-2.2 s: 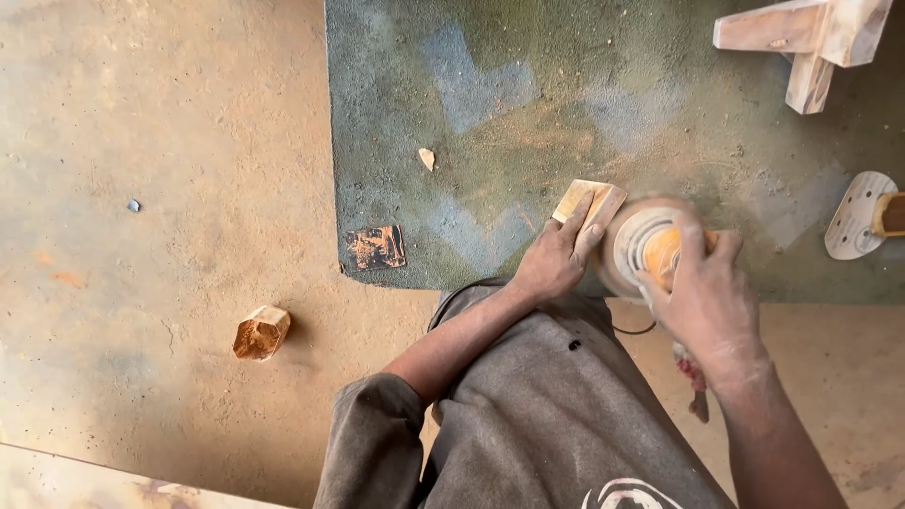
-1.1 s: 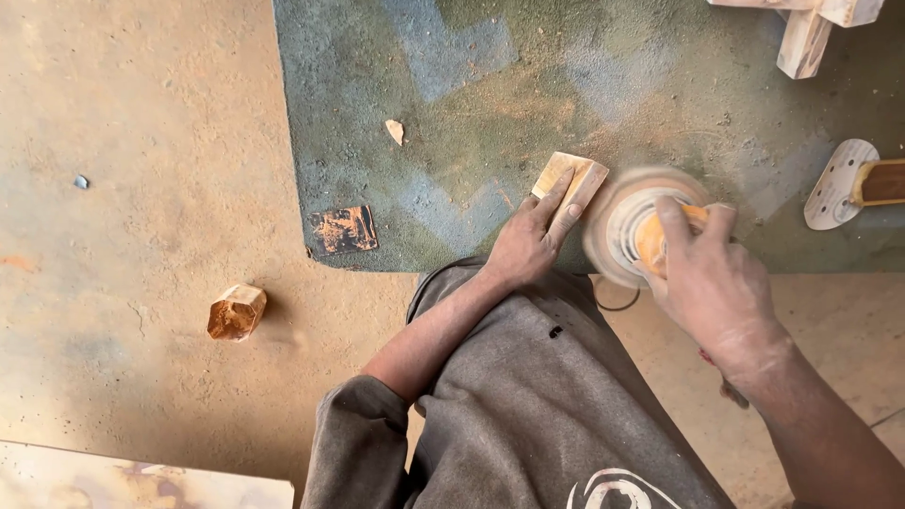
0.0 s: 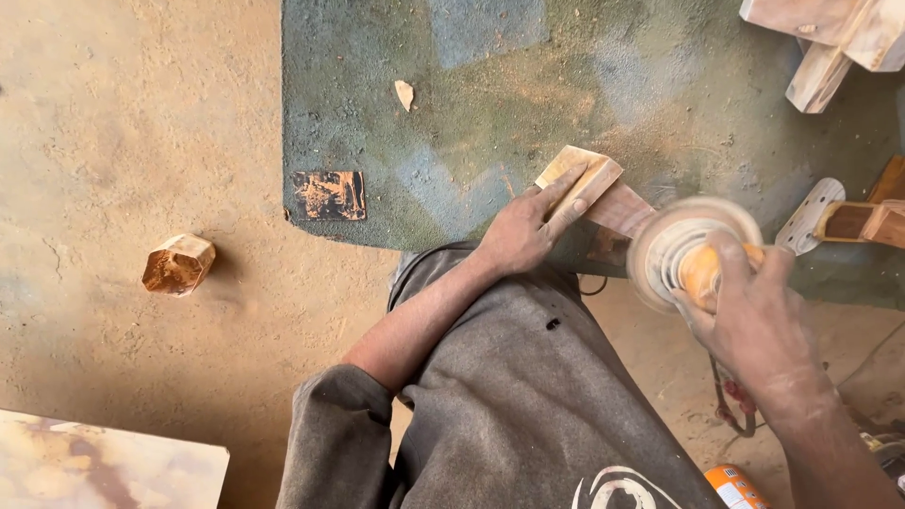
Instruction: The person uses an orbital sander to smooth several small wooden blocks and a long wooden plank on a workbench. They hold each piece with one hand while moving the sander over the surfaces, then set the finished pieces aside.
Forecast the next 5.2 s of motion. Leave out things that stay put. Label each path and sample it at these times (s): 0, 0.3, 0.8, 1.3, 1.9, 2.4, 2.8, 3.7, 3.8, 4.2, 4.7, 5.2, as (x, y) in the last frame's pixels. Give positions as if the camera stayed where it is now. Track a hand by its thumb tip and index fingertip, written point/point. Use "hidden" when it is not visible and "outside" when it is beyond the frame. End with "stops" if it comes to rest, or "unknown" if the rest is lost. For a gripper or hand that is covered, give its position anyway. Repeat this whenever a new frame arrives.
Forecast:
orange orbital sander: (699, 264) (667, 254) (742, 286) (670, 228) (717, 280) (655, 271) (717, 263) (626, 181) (628, 174) (637, 111) (693, 190) (632, 194)
T-shaped wooden piece with tapered leg: (591, 191) (588, 186) (606, 174) (598, 171) (607, 176) (543, 140) (546, 147) (556, 122) (553, 121) (550, 115) (564, 130) (563, 118)
left hand: (582, 208)/(577, 166) (584, 206)/(580, 164) (580, 178)/(573, 149) (599, 195)/(593, 154) (597, 199)/(597, 153) (529, 205)/(527, 100) (528, 179)/(502, 89) (533, 163)/(531, 113) (529, 159)/(530, 113) (533, 167)/(528, 112) (539, 171)/(536, 117) (542, 165)/(538, 112)
right hand: (675, 302)/(715, 237) (659, 298)/(686, 233) (721, 312)/(767, 239) (654, 270)/(699, 201) (697, 304)/(759, 257) (633, 288)/(696, 254) (686, 286)/(779, 240) (611, 220)/(650, 139) (612, 213)/(652, 133) (615, 150)/(668, 59) (676, 234)/(708, 152) (627, 232)/(639, 155)

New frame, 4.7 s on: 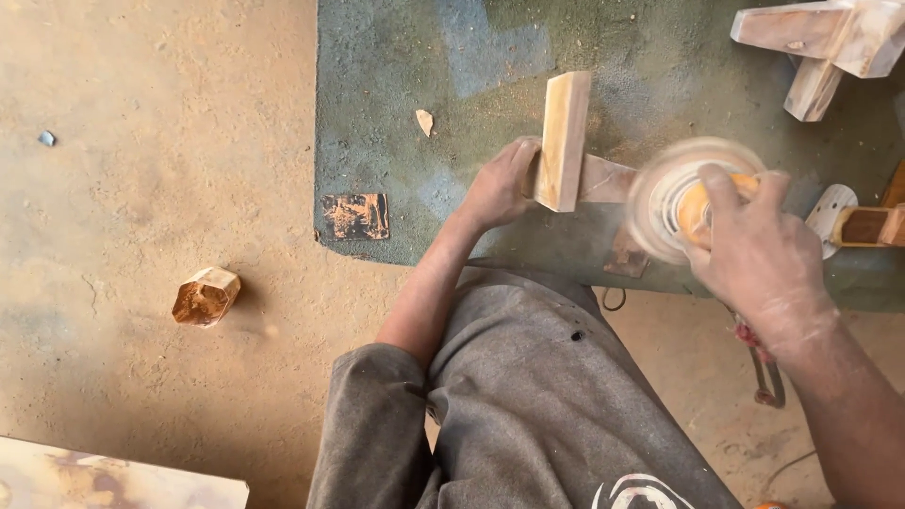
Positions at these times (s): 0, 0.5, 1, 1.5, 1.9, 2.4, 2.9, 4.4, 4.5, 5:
orange orbital sander: (699, 206) (640, 212) (682, 207) (694, 213) (679, 215) (645, 214) (662, 229) (663, 226) (673, 233) (678, 230)
T-shaped wooden piece with tapered leg: (571, 156) (570, 144) (579, 149) (573, 158) (583, 154) (582, 148) (587, 155) (589, 155) (592, 156) (596, 160)
right hand: (685, 249)/(711, 171) (637, 249)/(644, 175) (680, 246)/(697, 172) (677, 255)/(710, 182) (667, 254)/(693, 180) (641, 255)/(656, 179) (658, 271)/(677, 198) (662, 276)/(680, 202) (668, 277)/(689, 204) (672, 276)/(694, 204)

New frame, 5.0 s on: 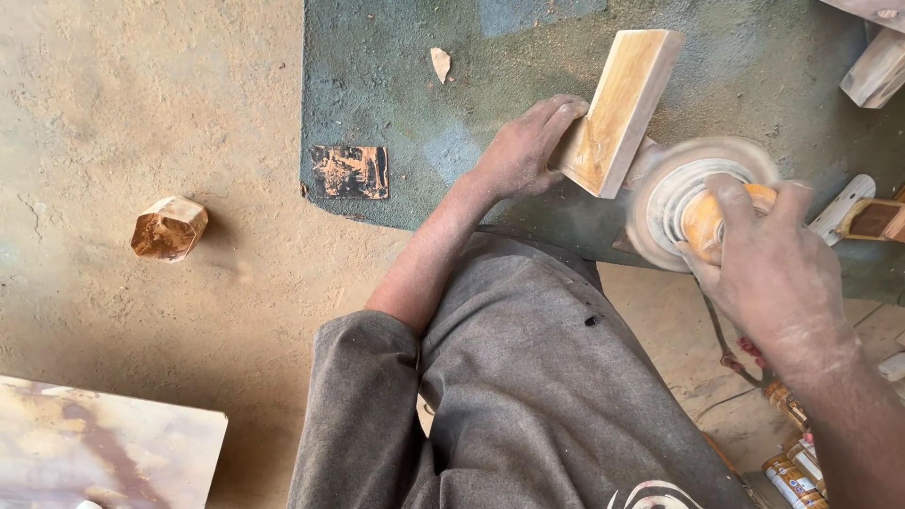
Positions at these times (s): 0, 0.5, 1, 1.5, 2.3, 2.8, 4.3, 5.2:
orange orbital sander: (706, 213) (683, 205) (700, 159) (674, 209) (678, 217) (706, 165) (720, 248) (574, 156)
T-shaped wooden piece with tapered leg: (624, 119) (618, 113) (617, 107) (613, 108) (614, 115) (620, 110) (554, 134) (548, 57)
left hand: (564, 170)/(581, 105) (569, 165)/(583, 102) (561, 159)/(581, 101) (568, 162)/(580, 101) (568, 169)/(582, 102) (563, 162)/(583, 102) (539, 158)/(537, 91) (567, 80)/(543, 27)
right hand: (690, 262)/(730, 186) (672, 248)/(704, 171) (684, 206)/(738, 121) (658, 256)/(705, 177) (667, 262)/(697, 185) (684, 216)/(734, 132) (695, 262)/(769, 226) (543, 187)/(599, 129)

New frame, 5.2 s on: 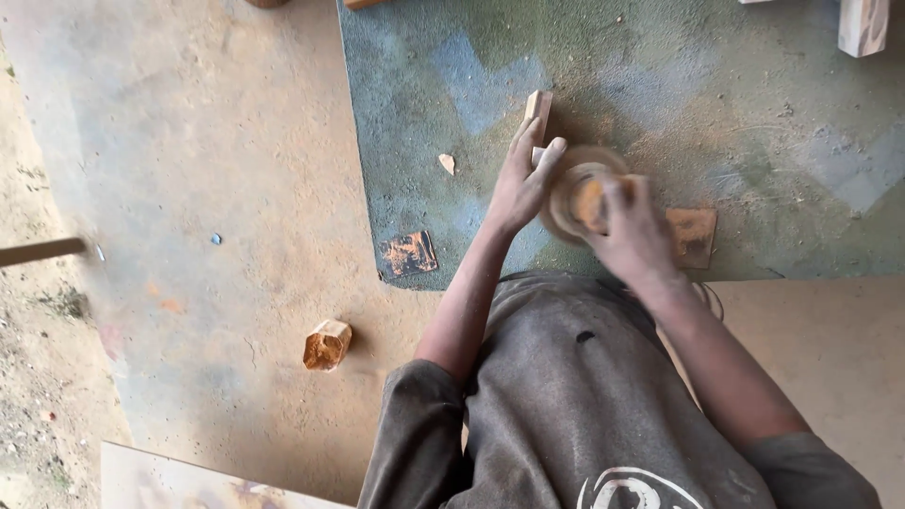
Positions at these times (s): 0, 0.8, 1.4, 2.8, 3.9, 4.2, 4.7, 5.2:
orange orbital sander: (593, 199) (577, 199) (602, 187) (613, 186) (623, 229) (633, 222) (618, 198) (615, 196)
T-shaped wooden piece with tapered leg: (540, 134) (514, 147) (516, 158) (520, 161) (535, 158) (537, 159) (533, 156) (533, 152)
left hand: (558, 145)/(533, 117) (525, 153)/(497, 130) (545, 156)/(497, 126) (538, 159)/(520, 132) (549, 152)/(532, 121) (553, 155)/(535, 125) stops
right hand: (578, 234)/(602, 171) (581, 228)/(590, 170) (588, 214)/(617, 147) (590, 214)/(626, 151) (609, 253)/(636, 187) (615, 245)/(650, 179) (604, 233)/(631, 166) (598, 224)/(620, 154)

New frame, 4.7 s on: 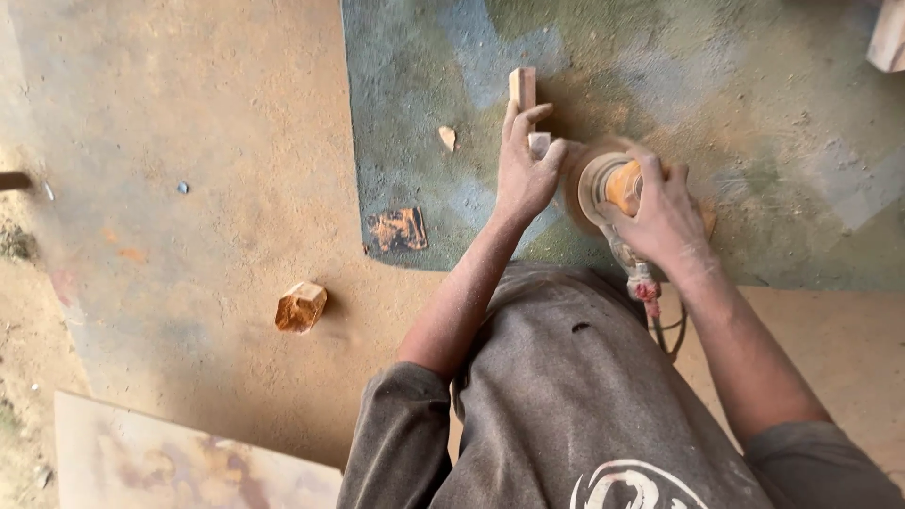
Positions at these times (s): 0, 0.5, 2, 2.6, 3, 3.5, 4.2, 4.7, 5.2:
orange orbital sander: (618, 188) (616, 187) (587, 131) (680, 208) (656, 203) (615, 92) (626, 119) (627, 92) (631, 106)
T-shaped wooden piece with tapered leg: (537, 136) (538, 131) (528, 117) (561, 118) (569, 139) (558, 139) (553, 146) stops
left hand: (559, 144)/(546, 106) (560, 143)/(545, 106) (569, 119)/(534, 91) (551, 171)/(557, 138) (530, 179)/(517, 140) (580, 77)/(564, 51) (574, 99)/(536, 52) (567, 107)/(527, 68) (547, 123)/(519, 78)
right hand: (599, 223)/(635, 157) (595, 214)/(627, 144) (573, 167)/(602, 97) (657, 229)/(721, 176) (637, 227)/(695, 169) (598, 129)/(643, 55) (607, 139)/(663, 73) (606, 121)/(660, 54) (618, 133)/(649, 69)

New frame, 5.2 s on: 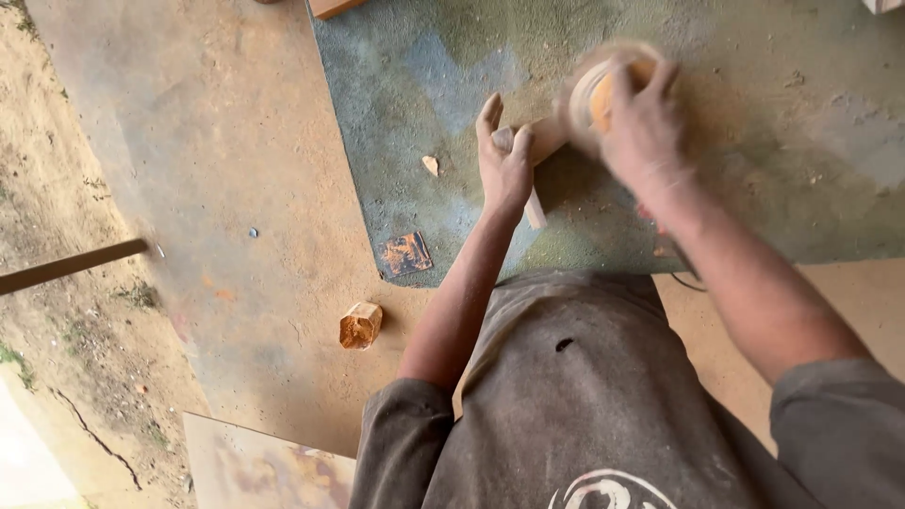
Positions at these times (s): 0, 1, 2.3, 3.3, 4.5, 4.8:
orange orbital sander: (611, 96) (592, 138) (552, 133) (640, 122) (719, 181) (729, 183)
T-shaped wooden piece with tapered leg: (536, 153) (542, 165) (502, 158) (507, 141) (549, 219) (544, 226)
left hand: (526, 131)/(493, 93) (539, 121)/(519, 89) (497, 104)/(461, 88) (499, 117)/(470, 96) (547, 243)/(513, 201) (540, 241)/(535, 215)
right hand: (604, 126)/(622, 56) (590, 160)/(615, 88) (540, 164)/(556, 98) (624, 153)/(654, 76) (697, 208)/(766, 156) (712, 212)/(780, 156)

